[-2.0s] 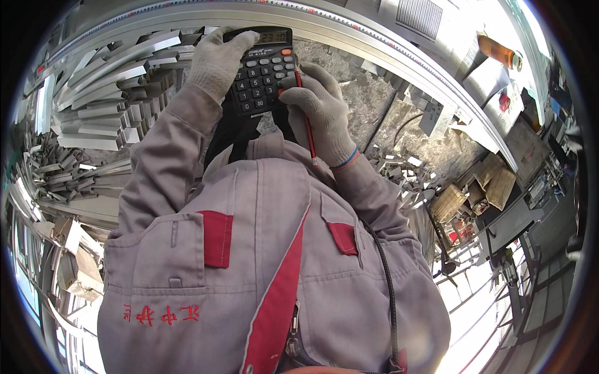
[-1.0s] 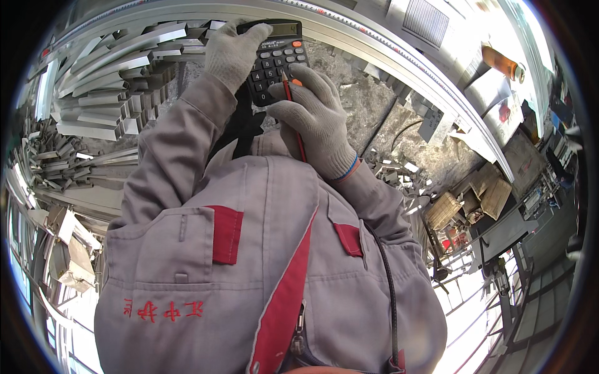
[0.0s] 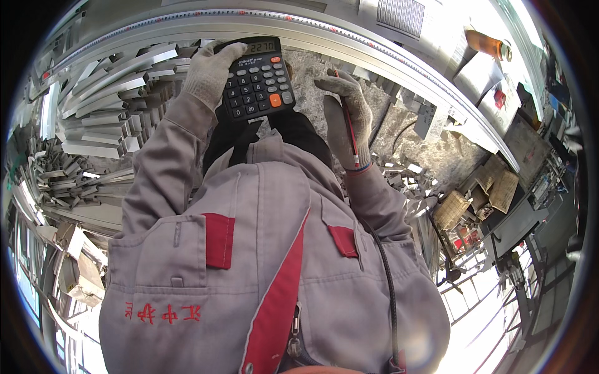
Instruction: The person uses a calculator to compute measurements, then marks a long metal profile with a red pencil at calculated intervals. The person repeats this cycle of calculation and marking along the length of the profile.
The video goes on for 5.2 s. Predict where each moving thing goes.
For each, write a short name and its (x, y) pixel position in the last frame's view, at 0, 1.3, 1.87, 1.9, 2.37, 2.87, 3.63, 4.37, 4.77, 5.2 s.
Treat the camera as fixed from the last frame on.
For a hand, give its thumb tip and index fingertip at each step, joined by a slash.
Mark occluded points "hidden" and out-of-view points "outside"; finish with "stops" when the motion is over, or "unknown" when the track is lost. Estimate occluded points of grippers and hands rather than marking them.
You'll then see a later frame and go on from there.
black desktop calculator: (254, 79) (268, 80) (265, 89) (265, 90) (262, 90) (260, 90) (257, 90) (256, 90) (257, 83) (259, 81)
red pencil: (347, 119) (389, 45) (346, 18) (346, 18) (346, 20) (345, 20) (351, 30) (353, 34) (353, 73) (336, 121)
left hand: (244, 45)/(244, 43) (267, 49)/(268, 48) (259, 60)/(259, 59) (259, 60)/(259, 60) (258, 60)/(258, 61) (256, 61)/(255, 62) (252, 61)/(251, 61) (250, 59)/(250, 60) (249, 51)/(250, 51) (253, 48)/(254, 47)
right hand: (329, 100)/(325, 82) (360, 33)/(356, 31) (315, 15)/(316, 14) (315, 15)/(316, 14) (315, 17)/(317, 15) (314, 17)/(315, 13) (318, 20)/(321, 19) (324, 20)/(326, 18) (328, 53)/(325, 45) (317, 99)/(315, 94)

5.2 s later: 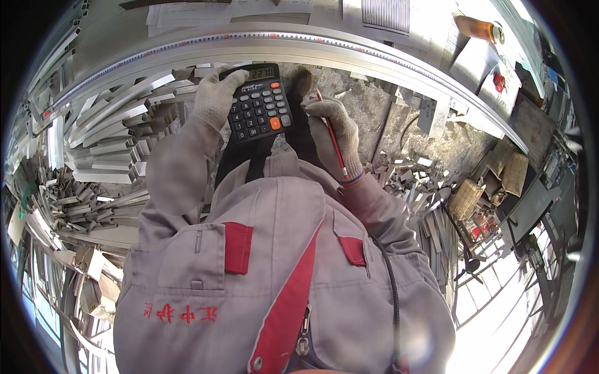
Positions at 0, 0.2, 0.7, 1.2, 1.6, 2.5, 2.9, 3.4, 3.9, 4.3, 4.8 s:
black desktop calculator: (255, 102) (259, 99) (273, 98) (284, 98) (279, 93) (282, 95) (286, 95) (286, 96) (281, 103) stops
red pencil: (332, 135) (327, 143) (313, 139) (313, 137) (294, 146) (369, 130) (395, 81) (391, 51) (355, 30) stops
left hand: (244, 71)/(245, 68) (246, 69)/(246, 67) (266, 65)/(267, 62) (278, 64)/(279, 63) (272, 59)/(273, 56) (274, 63)/(274, 62) (280, 63)/(280, 62) (279, 64)/(278, 65) (274, 72)/(271, 71) (272, 75)/(270, 76) (272, 77)/(270, 78)
right hand: (312, 115)/(309, 111) (310, 120)/(306, 118) (303, 129)/(297, 126) (301, 130)/(294, 125) (284, 148)/(278, 144) (354, 103)/(350, 90) (371, 64)/(367, 51) (362, 44)/(358, 39) (326, 32)/(326, 31) stops

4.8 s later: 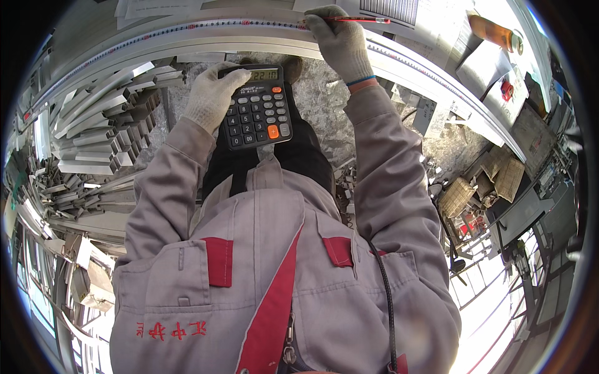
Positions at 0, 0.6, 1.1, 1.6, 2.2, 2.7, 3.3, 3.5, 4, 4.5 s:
black desktop calculator: (256, 106) (253, 109) (244, 111) (230, 108) (227, 102) (226, 105) (222, 105) (226, 99) (226, 91) (219, 76)
red pencil: (346, 20) (353, 21) (361, 29) (368, 128) (320, 168) (274, 170) (257, 169) (242, 168) (243, 168) (243, 173)
left hand: (246, 71)/(245, 71) (243, 75)/(243, 74) (230, 78)/(229, 76) (214, 74)/(215, 70) (213, 65)/(215, 60) (214, 64)/(219, 58) (212, 62)/(220, 57) (216, 58)/(224, 51) (218, 49)/(225, 44) (201, 39)/(206, 35)
right hand: (309, 19)/(311, 17) (316, 14)/(312, 9) (326, 17)/(320, 11) (345, 102)/(340, 89) (300, 144)/(298, 137) (263, 154)/(252, 160) (245, 157)/(234, 159) (236, 159)/(219, 166) (229, 168)/(217, 167) (232, 165)/(223, 171)

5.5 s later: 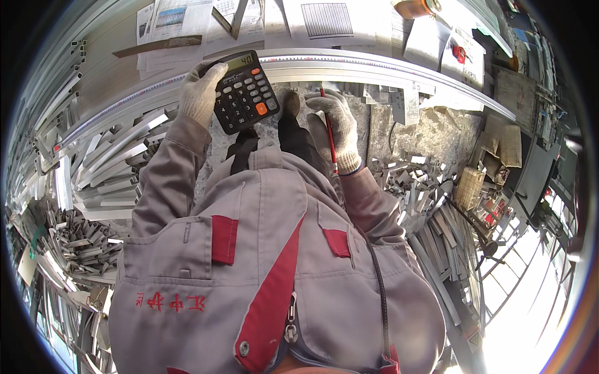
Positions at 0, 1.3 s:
black desktop calculator: (241, 92) (264, 22)
red pencil: (328, 129) (343, 30)
left hand: (222, 66)/(223, 66) (259, 2)/(258, 2)
right hand: (312, 116)/(311, 105) (348, 34)/(348, 17)

